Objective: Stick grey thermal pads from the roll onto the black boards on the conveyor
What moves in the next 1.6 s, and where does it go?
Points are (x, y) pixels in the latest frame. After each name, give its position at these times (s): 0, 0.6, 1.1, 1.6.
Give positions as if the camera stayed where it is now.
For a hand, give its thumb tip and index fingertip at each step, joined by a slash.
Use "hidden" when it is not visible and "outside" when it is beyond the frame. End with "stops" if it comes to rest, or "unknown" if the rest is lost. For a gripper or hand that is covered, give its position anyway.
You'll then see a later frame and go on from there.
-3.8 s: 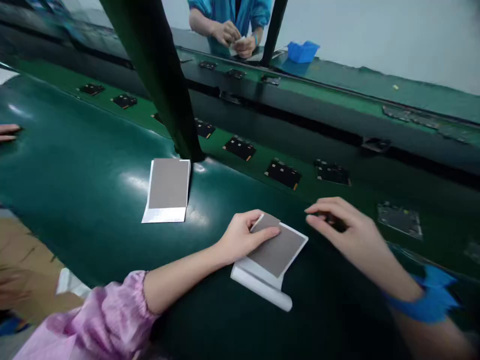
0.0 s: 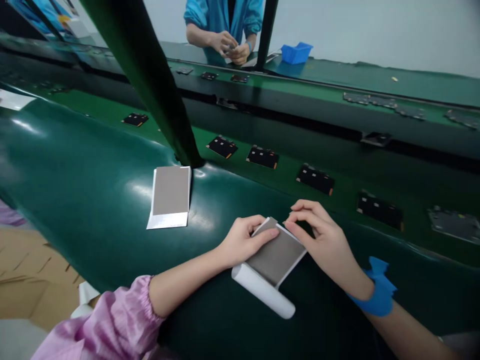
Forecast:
black board: (379, 210) (379, 210) (409, 213) (451, 217)
right hand: (290, 217)/(290, 224) (420, 215)/(416, 218) unknown

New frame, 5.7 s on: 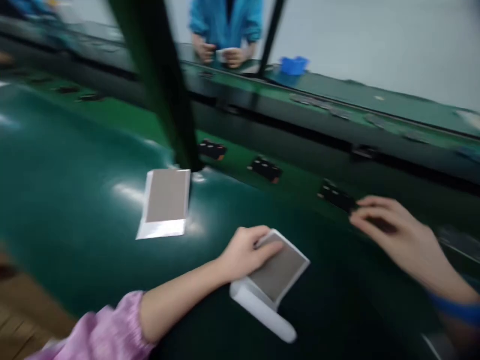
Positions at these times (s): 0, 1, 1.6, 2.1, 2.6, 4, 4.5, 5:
grey thermal pad sheet with curled white backing: (273, 276) (284, 280) (280, 272) (276, 266) (283, 275) stops
black board: (337, 197) (337, 197) (337, 197) (337, 197) (337, 197) (337, 197) outside outside

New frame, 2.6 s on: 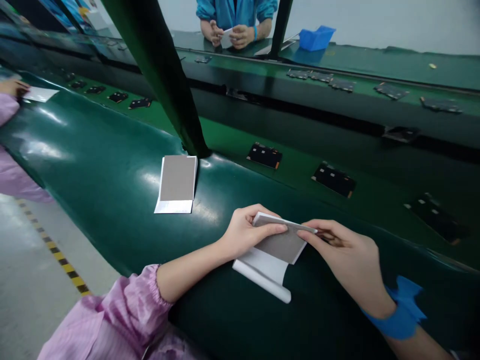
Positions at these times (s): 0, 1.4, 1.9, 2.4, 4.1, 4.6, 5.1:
black board: (437, 217) (437, 217) outside hidden hidden hidden hidden
black board: (334, 179) (334, 179) (334, 179) (334, 179) (334, 179) outside hidden

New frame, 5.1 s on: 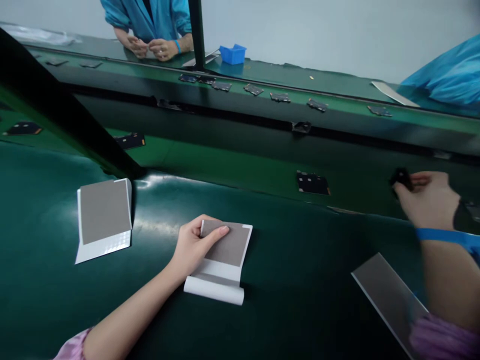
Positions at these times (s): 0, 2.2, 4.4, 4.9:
grey thermal pad sheet with curled white backing: (222, 255) (223, 254) (211, 218) (210, 218)

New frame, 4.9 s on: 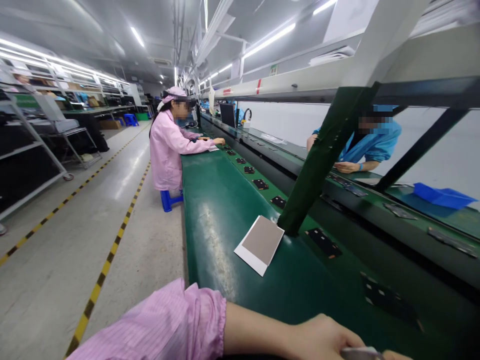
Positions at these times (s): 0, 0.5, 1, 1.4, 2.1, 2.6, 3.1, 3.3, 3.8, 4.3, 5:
grey thermal pad sheet with curled white backing: (361, 354) outside outside outside outside stops
black board: (390, 300) (390, 300) (390, 300) (390, 300) (390, 300) (390, 300) outside outside stops
black board: (323, 242) (323, 242) (323, 242) (323, 242) (323, 242) (323, 242) (323, 242) (323, 242) (323, 242) (323, 242) (434, 335)
left hand: outside outside (380, 344)/(365, 340) (380, 342)/(367, 340) (382, 353)/(371, 352) (383, 355)/(372, 354) (384, 354)/(372, 353) (382, 353)/(371, 351) (380, 351)/(372, 350) (382, 354)/(373, 354) (384, 357)/(371, 355)

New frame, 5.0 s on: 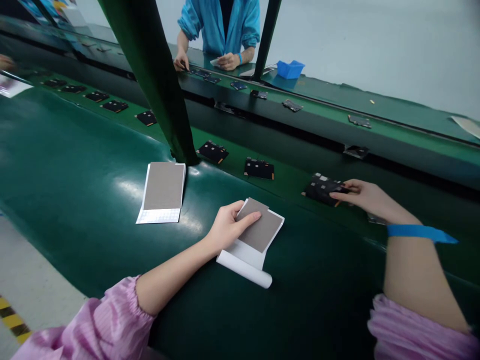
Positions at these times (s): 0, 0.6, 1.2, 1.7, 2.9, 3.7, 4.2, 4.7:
black board: (327, 202) (396, 243) (396, 243) (396, 243) (396, 243) (396, 243) (396, 243) hidden
black board: (259, 169) (259, 169) (259, 169) (291, 183) (322, 195) stops

